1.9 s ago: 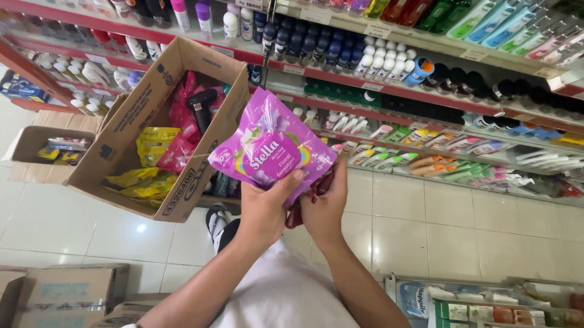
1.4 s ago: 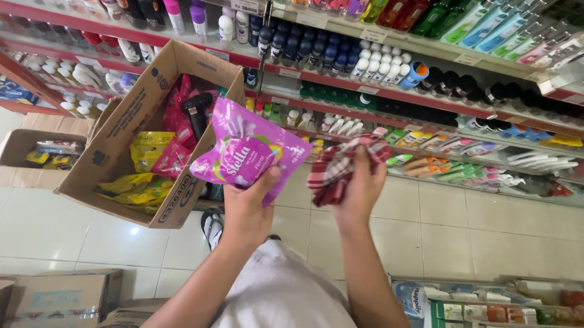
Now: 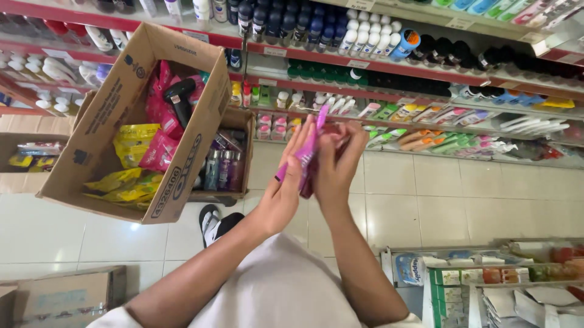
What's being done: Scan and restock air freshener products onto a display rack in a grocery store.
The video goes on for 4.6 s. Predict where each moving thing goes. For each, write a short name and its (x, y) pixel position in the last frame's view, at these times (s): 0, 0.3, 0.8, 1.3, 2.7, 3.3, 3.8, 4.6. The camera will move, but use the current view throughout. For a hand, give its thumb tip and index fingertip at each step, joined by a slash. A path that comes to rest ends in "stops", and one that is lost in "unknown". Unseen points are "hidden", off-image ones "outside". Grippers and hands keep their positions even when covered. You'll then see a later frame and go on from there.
purple Stella air freshener pouch: (306, 146) (262, 107) (141, 90) (69, 100) (93, 110) (90, 117) (87, 121) (216, 136)
red plaid cloth: (327, 146) (278, 129) (217, 96) (148, 185) hidden hidden hidden (143, 151)
black handheld barcode scanner: (180, 98) (180, 98) (180, 98) (180, 98) (163, 175) (177, 119) (191, 100) (177, 102)
left hand: (292, 154)/(307, 120) (243, 126)/(265, 90) (77, 80)/(137, 70) (67, 116)/(74, 102) (121, 145)/(90, 104) (118, 147)/(84, 105) (104, 147)/(90, 116) (202, 170)/(200, 142)
right hand: (323, 132)/(339, 123) (282, 121)/(292, 112) (214, 90)/(223, 86) (149, 139)/(151, 127) (149, 201)/(153, 190) (161, 125)/(168, 120) (181, 115)/(195, 102) (238, 132)/(241, 138)

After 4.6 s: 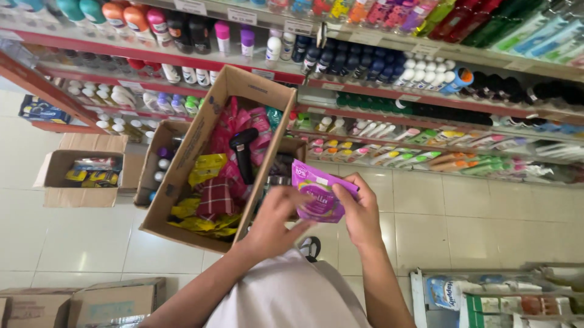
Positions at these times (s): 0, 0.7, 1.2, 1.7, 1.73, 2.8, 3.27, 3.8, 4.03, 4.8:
purple Stella air freshener pouch: (319, 193) (402, 219) (470, 224) (495, 140) (498, 134) hidden hidden hidden hidden hidden
left hand: (313, 228)/(315, 203) (385, 194)/(386, 192) (451, 203)/(447, 197) (446, 141)/(442, 127) (442, 134)/(437, 121) unknown
right hand: (334, 187)/(335, 191) (431, 205)/(424, 202) (476, 195)/(473, 168) (533, 110)/(534, 97) (544, 98)/(546, 84) unknown

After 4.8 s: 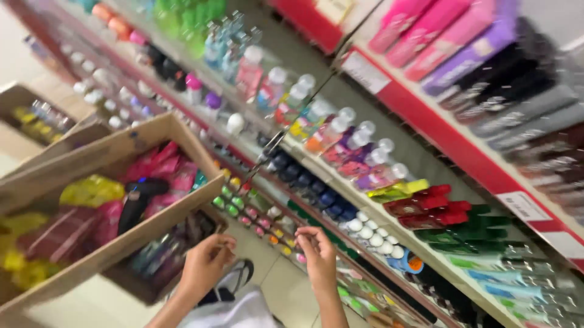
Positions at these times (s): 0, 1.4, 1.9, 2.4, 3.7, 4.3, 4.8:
red plaid cloth: (62, 233) (62, 233) (62, 233) (62, 233) (62, 233) (62, 233) (38, 210)
black handheld barcode scanner: (137, 200) (137, 200) (82, 171) (124, 183) stops
pink Stella air freshener pouch: hidden hidden (146, 177) (164, 173) (130, 148) (78, 243) outside
left hand: (229, 249)/(234, 245) (105, 221)/(96, 212) (137, 200)/(140, 192) (145, 171)/(146, 163) (116, 165)/(136, 165) (52, 258)/(82, 249) outside
right hand: (300, 238)/(299, 234) (184, 171)/(184, 163) (151, 163)/(145, 156) (186, 162)/(179, 159) (151, 134)/(160, 124) (129, 234)/(135, 246) (63, 223)/(50, 197)

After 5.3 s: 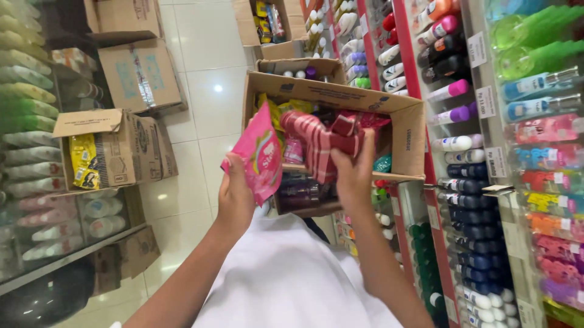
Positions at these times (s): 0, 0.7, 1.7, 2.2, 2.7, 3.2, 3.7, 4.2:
red plaid cloth: (324, 141) (449, 194) (404, 233) (484, 268) (490, 272) (510, 262) (475, 206) (468, 211)
pink Stella air freshener pouch: (258, 153) (426, 270) (457, 217) (443, 214) (448, 232) (454, 257) (461, 266) (471, 286)
left hand: (227, 158)/(256, 143) (409, 276)/(446, 224) (416, 223)/(432, 207) (405, 211)/(440, 183) unknown
right hand: (328, 154)/(339, 137) (455, 285)/(507, 232) (465, 266)/(464, 252) outside/(547, 287) outside/(561, 287) outside/(578, 275) (521, 252)/(493, 217) (493, 258)/(475, 230)

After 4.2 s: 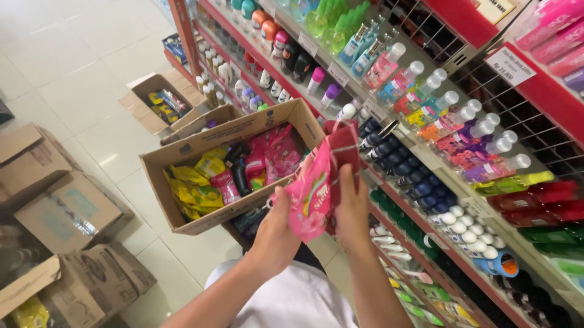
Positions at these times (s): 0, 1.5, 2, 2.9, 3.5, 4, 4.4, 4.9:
red plaid cloth: (342, 159) (378, 145) (369, 156) (362, 156) (368, 151) (340, 165) (325, 170) (338, 182)
pink Stella air freshener pouch: (310, 193) (353, 181) (364, 121) (320, 127) (323, 133) (309, 127) (319, 132) (314, 150)
left hand: (280, 191)/(312, 166) (339, 184)/(347, 165) (331, 158)/(345, 143) (296, 110)/(305, 85) (312, 118)/(305, 94) (276, 124)/(286, 96) (303, 153)/(308, 138) (274, 141)/(293, 121)
right hand: (347, 176)/(337, 165) (379, 154)/(368, 131) (376, 178)/(370, 137) (383, 147)/(369, 131) (396, 151)/(374, 133) (350, 165)/(338, 150) (340, 160)/(326, 136) (345, 167)/(324, 152)

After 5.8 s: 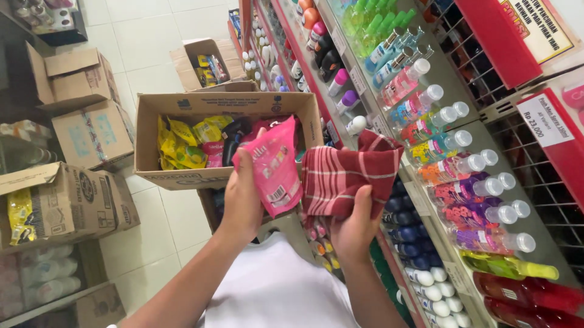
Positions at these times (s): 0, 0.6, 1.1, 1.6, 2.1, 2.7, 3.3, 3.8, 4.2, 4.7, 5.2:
red plaid cloth: (349, 178) (310, 157) (324, 147) (343, 186) (323, 202) (322, 155) (348, 140) (266, 116) (261, 176) (226, 176) (206, 184)
pink Stella air freshener pouch: (273, 167) (289, 196) (302, 195) (266, 148) (279, 164) (290, 161) (248, 146) (245, 165) (212, 130) (203, 111) (189, 114)
left hand: (239, 152)/(264, 134) (275, 187)/(299, 177) (286, 178)/(313, 188) (227, 136)/(268, 125) (216, 140)/(260, 104) (247, 148)/(283, 117) (195, 134)/(222, 103) (217, 141)/(257, 124) (160, 114)/(192, 91) (202, 129)/(209, 110) (203, 142)/(203, 119)
right hand: (360, 184)/(364, 160) (300, 198)/(305, 155) (327, 186)/(325, 149) (383, 183)/(350, 164) (348, 174)/(324, 159) (325, 161)/(315, 133) (408, 160)/(396, 115) (262, 137)/(267, 107) (285, 147)/(281, 139) (234, 156)/(238, 141) (223, 171)/(219, 139)

